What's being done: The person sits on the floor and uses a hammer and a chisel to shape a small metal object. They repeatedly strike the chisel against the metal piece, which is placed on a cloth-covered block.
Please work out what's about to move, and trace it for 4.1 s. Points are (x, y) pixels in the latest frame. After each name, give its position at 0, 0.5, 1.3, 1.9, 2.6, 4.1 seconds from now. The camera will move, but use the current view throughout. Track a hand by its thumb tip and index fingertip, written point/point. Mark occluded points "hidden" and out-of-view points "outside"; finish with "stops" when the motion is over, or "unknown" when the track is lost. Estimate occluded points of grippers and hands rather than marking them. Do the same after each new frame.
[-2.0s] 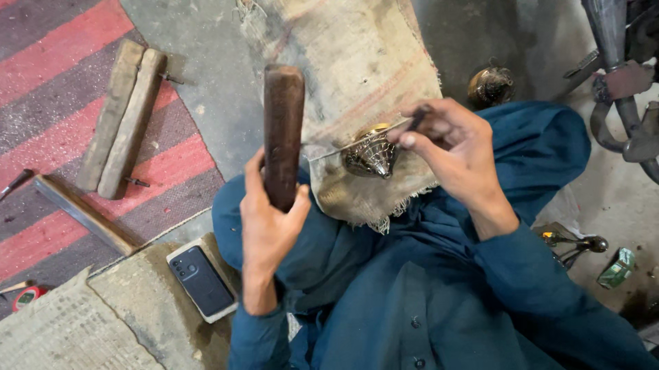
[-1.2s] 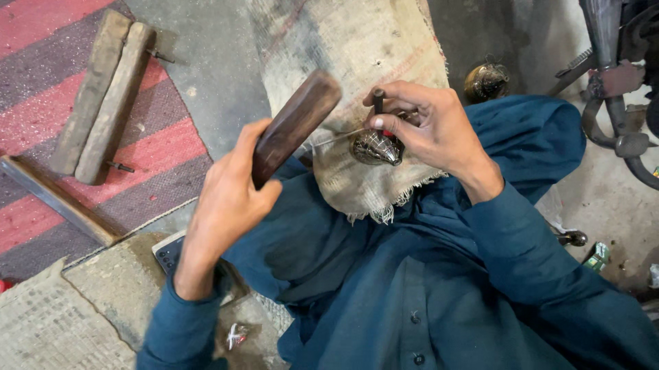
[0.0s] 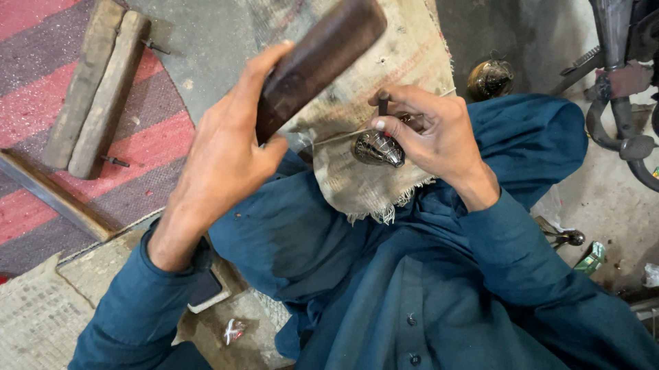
dark wooden mallet stick: (286, 92) (289, 90) (277, 95) (271, 91) (269, 91) (300, 67)
left hand: (276, 133)/(277, 42) (277, 130)/(284, 56) (270, 127)/(289, 59) (256, 125)/(270, 59) (261, 114)/(307, 43) (290, 106)/(300, 30)

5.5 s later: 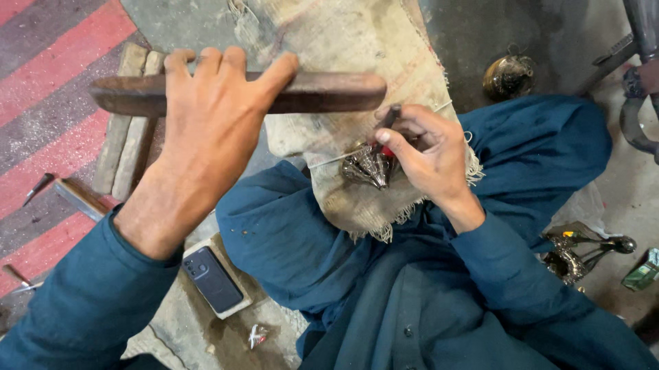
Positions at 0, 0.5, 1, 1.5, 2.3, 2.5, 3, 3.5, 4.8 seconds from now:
dark wooden mallet stick: (239, 94) (296, 94) (264, 96) (300, 80) (309, 82) (266, 82) (309, 58) (313, 75) (258, 127)
small chisel with red band: (387, 129) (383, 133) (380, 135) (378, 133) (383, 134) (381, 136) (380, 134) (380, 134) (404, 124)
left hand: (250, 86)/(286, 56) (288, 125)/(308, 53) (261, 91)/(298, 55) (282, 122)/(296, 44) (285, 125)/(308, 51) (264, 81)/(313, 53) (281, 102)/(305, 21) (286, 110)/(316, 42) (234, 154)/(256, 109)
right hand: (380, 136)/(379, 117) (379, 137)/(380, 116) (377, 138)/(375, 117) (374, 137)/(370, 118) (379, 139)/(379, 119) (375, 143)/(377, 125) (377, 139)/(378, 121) (376, 140)/(376, 119) (402, 120)/(398, 109)

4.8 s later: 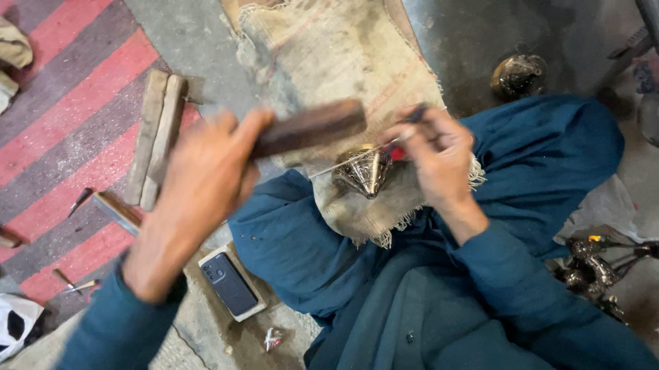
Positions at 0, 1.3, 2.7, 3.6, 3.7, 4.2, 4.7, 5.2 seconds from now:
dark wooden mallet stick: (263, 140) (369, 260) (361, 262) (271, 175) (268, 174) (277, 163) (270, 166) (272, 159)
small chisel with red band: (407, 131) (433, 122) (374, 131) (375, 140) (380, 131) stops
engraved conical metal piece: (364, 171) (375, 158) (372, 173) stops
left hand: (243, 165)/(262, 123) (395, 178)/(348, 145) (362, 282)/(351, 260) (282, 187)/(268, 132) (271, 185)/(268, 131) (286, 177)/(265, 129) (274, 169)/(272, 126) (282, 170)/(268, 126)
right hand: (404, 127)/(400, 115) (432, 129)/(424, 113) (375, 138)/(365, 121) (378, 141)/(368, 119) (377, 138)/(371, 117) stops

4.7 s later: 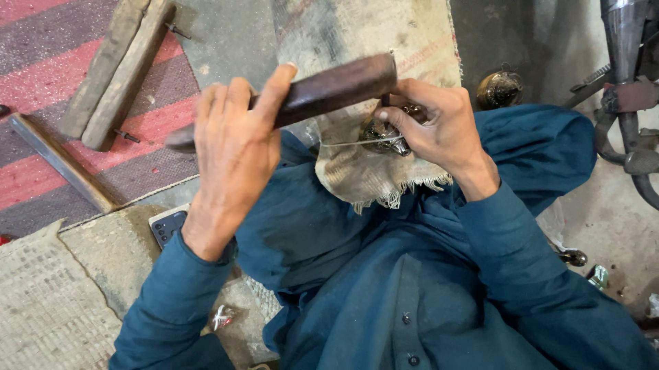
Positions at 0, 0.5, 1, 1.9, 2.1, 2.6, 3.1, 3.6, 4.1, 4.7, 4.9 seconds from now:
dark wooden mallet stick: (283, 105) (290, 96) (284, 95) (286, 83) (270, 87) (306, 67) (311, 69) (292, 69) (307, 63) (321, 50) (292, 57)
left hand: (271, 120)/(288, 66) (281, 123)/(285, 64) (272, 111)/(289, 59) (271, 106)/(305, 44) (257, 98)/(298, 45) (288, 109)/(293, 36) (282, 103)/(306, 40) (280, 91)/(306, 37) (287, 96)/(308, 30) (286, 98)/(312, 15) (268, 73)/(324, 24)
right hand: (384, 114)/(383, 88) (383, 115)/(381, 91) (381, 117)/(378, 95) (384, 118)/(383, 98) (387, 112)/(387, 89) (386, 116)/(386, 94) (387, 114)/(388, 92) (387, 116)/(387, 93) (385, 120)/(385, 104) (391, 117)/(392, 92) (387, 122)/(387, 101)

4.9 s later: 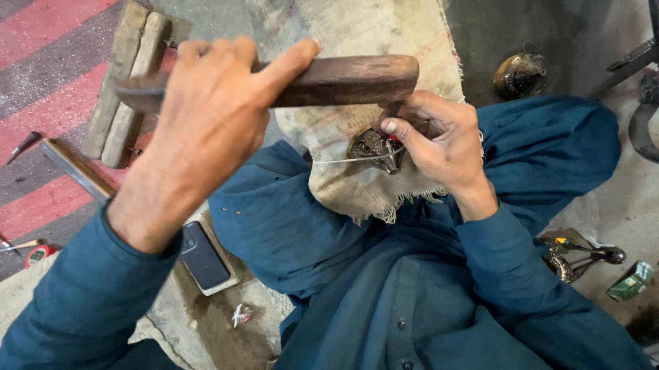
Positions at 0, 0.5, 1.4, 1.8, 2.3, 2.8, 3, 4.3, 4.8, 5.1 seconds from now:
dark wooden mallet stick: (268, 85) (295, 67) (268, 73) (261, 72) (266, 70) (304, 65) (297, 54) (270, 63) (281, 53) (294, 50)
left hand: (255, 92)/(306, 38) (268, 108)/(292, 24) (265, 84)/(298, 32) (261, 79)/(298, 29) (253, 85)/(287, 32) (277, 105)/(307, 22) (274, 63)/(326, 11) (272, 76)/(317, 19) (273, 64)/(319, 9) (268, 74)/(309, 5)

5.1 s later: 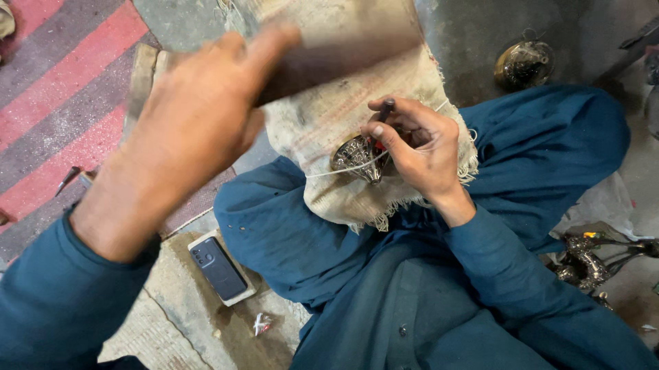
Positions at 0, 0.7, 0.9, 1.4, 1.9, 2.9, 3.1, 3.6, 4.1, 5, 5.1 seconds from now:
dark wooden mallet stick: (276, 74) (271, 83) (272, 82) (276, 66) (311, 54) (276, 75) (285, 70) (251, 64) (223, 70) (266, 161) (266, 161)
small chisel with red band: (381, 124) (389, 124) (385, 128) (381, 132) (382, 130) (377, 132) (376, 130) (376, 129) (377, 128) (418, 103) (421, 101)
engraved conical metal piece: (358, 158) (358, 158) (358, 158) (358, 158) (358, 158) (358, 158) (358, 158) (358, 158) (358, 158) (374, 154) (374, 150)
left hand: (256, 99)/(284, 32) (250, 121)/(261, 47) (247, 114)/(276, 43) (270, 78)/(314, 31) (275, 96)/outside (273, 89)/(301, 37) (274, 88)/(301, 34) (257, 64)/(299, 37) (237, 74)/(272, 41) (363, 168)/(380, 117) (364, 154)/(391, 110)
right hand: (377, 128)/(377, 108) (382, 127)/(384, 103) (380, 131)/(383, 110) (377, 137)/(380, 120) (377, 132)/(383, 112) (374, 132)/(377, 111) (372, 133)/(375, 115) (373, 131)/(375, 111) (379, 127)/(378, 110) (416, 106)/(412, 89) (421, 106)/(415, 90)

